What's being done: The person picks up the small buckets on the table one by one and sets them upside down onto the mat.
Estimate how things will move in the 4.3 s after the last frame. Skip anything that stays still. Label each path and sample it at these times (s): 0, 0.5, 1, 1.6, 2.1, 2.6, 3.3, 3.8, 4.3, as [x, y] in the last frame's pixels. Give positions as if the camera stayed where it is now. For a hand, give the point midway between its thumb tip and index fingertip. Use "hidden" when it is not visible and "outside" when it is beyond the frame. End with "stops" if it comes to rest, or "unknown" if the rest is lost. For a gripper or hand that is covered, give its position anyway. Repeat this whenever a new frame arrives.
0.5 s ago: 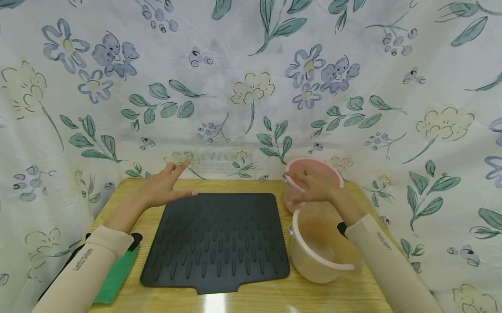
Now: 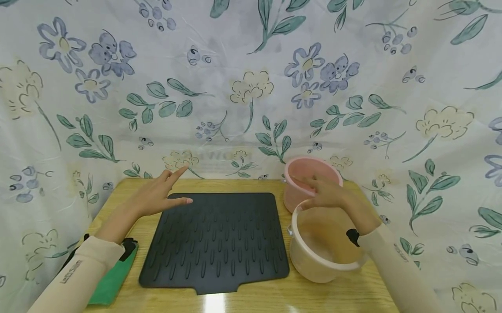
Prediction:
left hand: [184, 183] [181, 193] [176, 201] [174, 212] [170, 220] [168, 231] [163, 239] [162, 247] [160, 256]
right hand: [292, 191] [298, 197] [307, 200] [317, 205] [329, 211] [343, 215] [355, 222] [356, 227] [355, 227]

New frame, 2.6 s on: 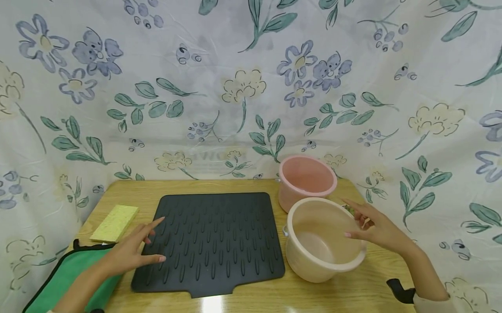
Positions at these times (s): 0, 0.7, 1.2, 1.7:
left hand: [160, 235] [155, 243] [154, 252] [153, 261]
right hand: [338, 214] [350, 221] [351, 226] [350, 226]

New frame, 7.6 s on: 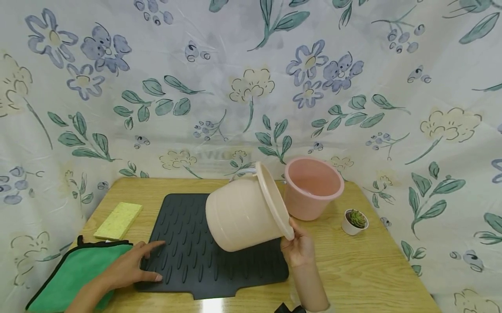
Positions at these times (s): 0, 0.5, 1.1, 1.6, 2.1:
cream plastic bucket: [248, 210] [242, 212] [237, 209] [235, 207] [234, 204]
left hand: [159, 257] [173, 232] [176, 211] [182, 197] [186, 188]
right hand: [284, 218] [278, 222] [272, 223] [268, 220] [265, 219]

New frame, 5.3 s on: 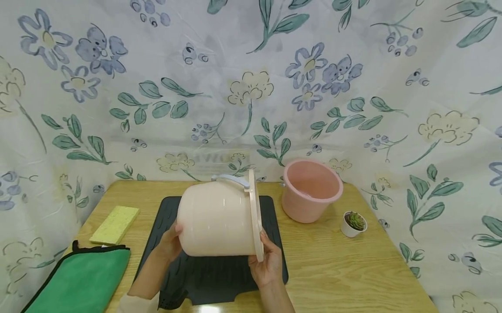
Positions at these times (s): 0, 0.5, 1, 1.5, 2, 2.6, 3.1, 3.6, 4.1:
cream plastic bucket: [220, 217] [221, 217] [217, 208] [207, 209] [198, 214] [184, 221] [172, 229] [164, 234] [163, 237]
right hand: [254, 229] [254, 225] [252, 219] [260, 216] [272, 216] [288, 209] [293, 209] [308, 204] [322, 200]

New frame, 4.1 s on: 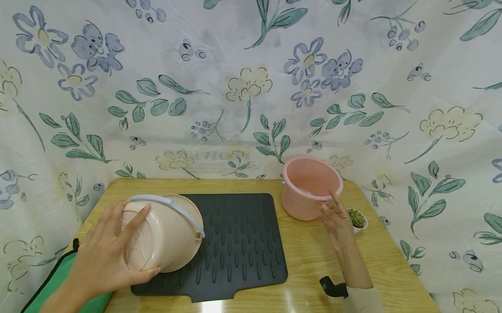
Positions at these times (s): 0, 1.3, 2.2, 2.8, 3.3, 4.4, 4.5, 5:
left hand: [149, 239] [156, 230] [173, 216] [182, 211] stops
right hand: [322, 197] [335, 190] [337, 187] [336, 187] [333, 186] [342, 191] [344, 193] [348, 204]

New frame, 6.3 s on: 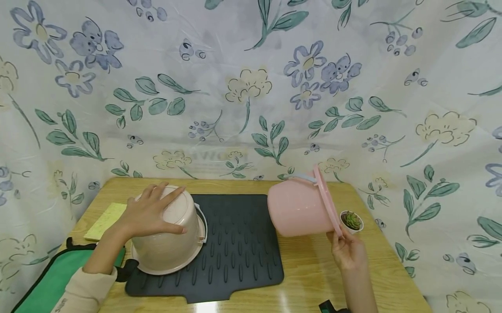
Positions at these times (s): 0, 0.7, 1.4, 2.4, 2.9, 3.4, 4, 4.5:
pink plastic bucket: [304, 206] [296, 210] [293, 208] [286, 208] [283, 209] [281, 208] [274, 209] [267, 212]
left hand: [179, 207] [179, 207] [179, 205] [179, 204] [183, 196] [200, 197] [217, 203] [213, 201]
right hand: [333, 224] [325, 230] [321, 230] [311, 232] [308, 234] [304, 235] [298, 241] [295, 243]

